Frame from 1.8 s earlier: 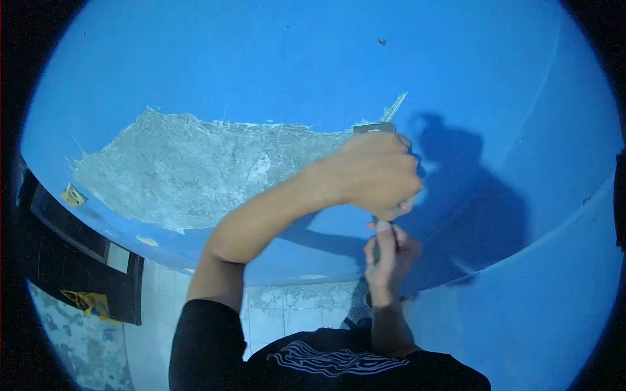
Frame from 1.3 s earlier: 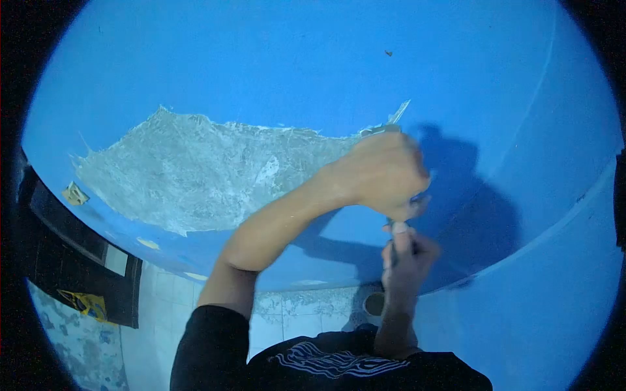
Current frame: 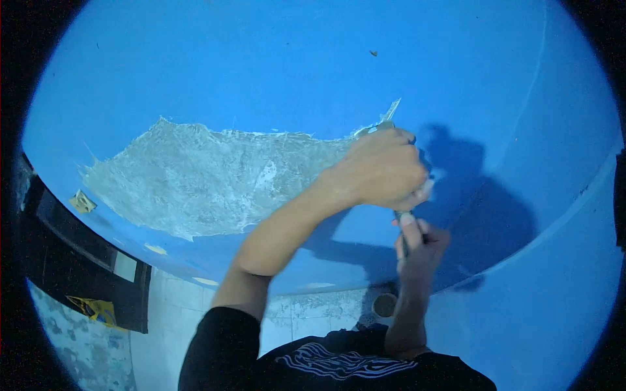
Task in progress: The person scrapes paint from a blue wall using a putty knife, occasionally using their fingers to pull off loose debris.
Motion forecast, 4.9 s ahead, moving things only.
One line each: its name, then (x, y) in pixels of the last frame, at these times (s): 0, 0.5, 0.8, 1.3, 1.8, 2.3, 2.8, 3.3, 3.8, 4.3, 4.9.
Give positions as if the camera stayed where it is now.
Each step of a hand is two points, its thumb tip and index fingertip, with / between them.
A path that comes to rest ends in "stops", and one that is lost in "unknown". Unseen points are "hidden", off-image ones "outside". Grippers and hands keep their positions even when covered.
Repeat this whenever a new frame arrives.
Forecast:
metal putty knife with dark handle: (394, 178) (392, 173) (390, 175) (379, 180) (389, 177) (385, 171) (388, 174) (387, 177) (382, 174) (384, 167) (397, 173)
left hand: (421, 193)/(393, 181) (424, 179)/(396, 172) (423, 184)/(394, 178) (413, 190)/(385, 183) (424, 186)/(392, 180) (418, 183)/(392, 175) (423, 180)/(392, 174) (420, 188)/(390, 178) (413, 189)/(388, 176) (417, 180)/(395, 169) (432, 183)/(403, 172)
right hand: (405, 216)/(393, 227) (406, 206)/(395, 219) (402, 210)/(393, 225) (385, 220)/(371, 230) (399, 217)/(385, 234) (395, 212)/(385, 227) (399, 212)/(390, 223) (396, 217)/(385, 229) (393, 214)/(377, 231) (391, 210)/(376, 226) (409, 209)/(399, 227)

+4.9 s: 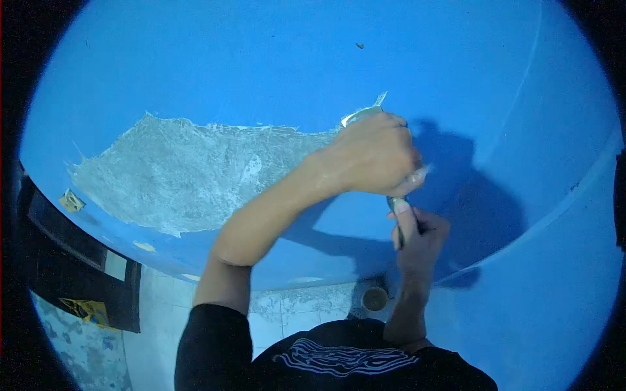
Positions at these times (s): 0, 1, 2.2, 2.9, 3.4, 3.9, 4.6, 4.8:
metal putty knife with dark handle: (383, 167) (369, 169) (317, 196) (314, 165) (342, 153) (337, 162) (335, 176) (325, 180)
left hand: (419, 177)/(389, 165) (394, 182)/(374, 170) (306, 238)/(304, 217) (301, 216)/(300, 187) (327, 205)/(332, 182) (320, 210)/(314, 185) (328, 209)/(324, 180) (331, 209)/(316, 181)
right hand: (395, 203)/(385, 221) (371, 207)/(358, 226) (326, 242)/(320, 228) (390, 314)/(393, 311) (398, 309)/(405, 298) (391, 335)/(396, 333) (385, 340)/(385, 341) (386, 345)/(385, 344)

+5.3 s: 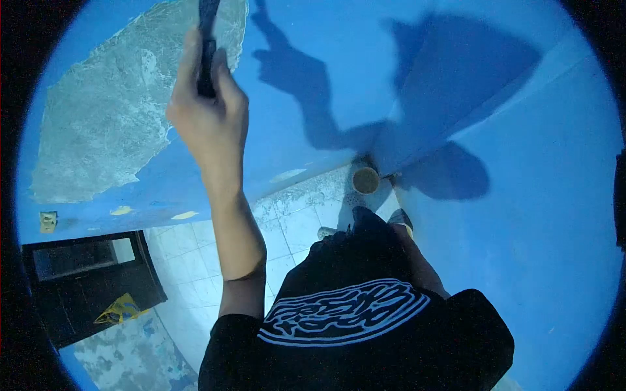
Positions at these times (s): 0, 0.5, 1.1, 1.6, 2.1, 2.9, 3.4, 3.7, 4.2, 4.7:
metal putty knife with dark handle: (207, 24) (212, 16) (219, 3) (211, 4) (159, 31) (167, 56) (166, 62) (167, 61) (283, 75) (247, 74)
left hand: (221, 50)/(205, 26) (235, 27)/(212, 10) (244, 32)/(216, 18) (234, 32)/(206, 16) (193, 46)/(183, 42) (214, 58)/(210, 60) (206, 62)/(203, 64) (207, 61)/(207, 66) (299, 98)/(304, 101) (236, 96)/(275, 96)
right hand: (388, 225)/(386, 227) (512, 228)/(528, 228) (521, 227)/(537, 229) stops

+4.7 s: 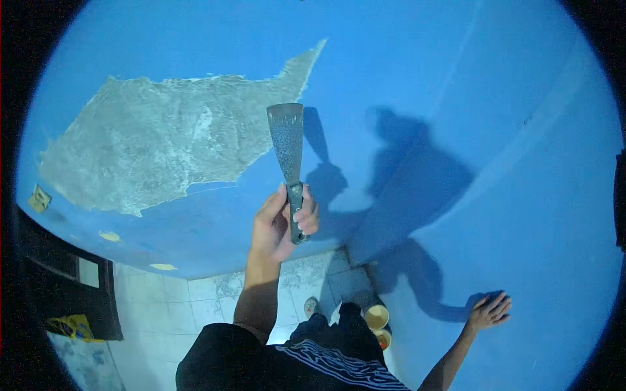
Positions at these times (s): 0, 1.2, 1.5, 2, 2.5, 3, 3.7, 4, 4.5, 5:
metal putty knife with dark handle: (291, 166) (285, 129) (287, 132) (290, 138) (293, 144) (282, 133) (283, 128) (289, 140) (288, 131) (293, 136)
left hand: (278, 180)/(308, 189) (279, 144)/(304, 166) unknown

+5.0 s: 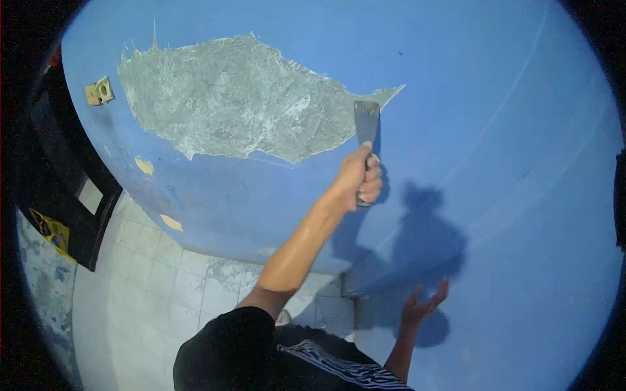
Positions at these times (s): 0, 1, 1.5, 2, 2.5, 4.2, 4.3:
metal putty knife with dark handle: (367, 138) (383, 129) (385, 138) (394, 143) (415, 167) (333, 91) (326, 90)
left hand: (368, 142)/(371, 163) (257, 326)/(255, 323) (257, 368)/(254, 365) (247, 345)/(248, 348) (260, 358)/(259, 361) (246, 354)/(246, 354) (240, 347)/(241, 348)
right hand: (423, 285)/(443, 280) (386, 157)/(388, 155) (395, 160)/(395, 161) (400, 165)/(401, 169) (407, 158)/(411, 164) (345, 116)/(349, 117) (339, 119)/(341, 123)

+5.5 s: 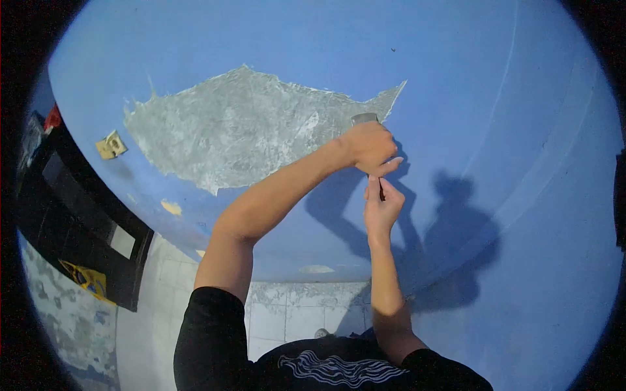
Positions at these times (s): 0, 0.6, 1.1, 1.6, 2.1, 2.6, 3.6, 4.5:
metal putty knife with dark handle: (371, 152) (370, 141) (370, 145) (374, 145) (375, 139) (385, 137) (385, 137) (395, 131)
left hand: (398, 163)/(373, 155) (398, 158)/(374, 149) (400, 152)/(372, 146) (401, 151)/(376, 146) (406, 148)/(380, 144) (416, 136)/(389, 137) (414, 133)/(390, 134) (423, 123)/(401, 125)
right hand: (375, 173)/(372, 195) (374, 168)/(367, 185) (376, 167)/(367, 170) (376, 166)/(375, 167) (381, 163)/(378, 166) (395, 158)/(395, 162) (394, 159)/(397, 166) (409, 154)/(416, 161)

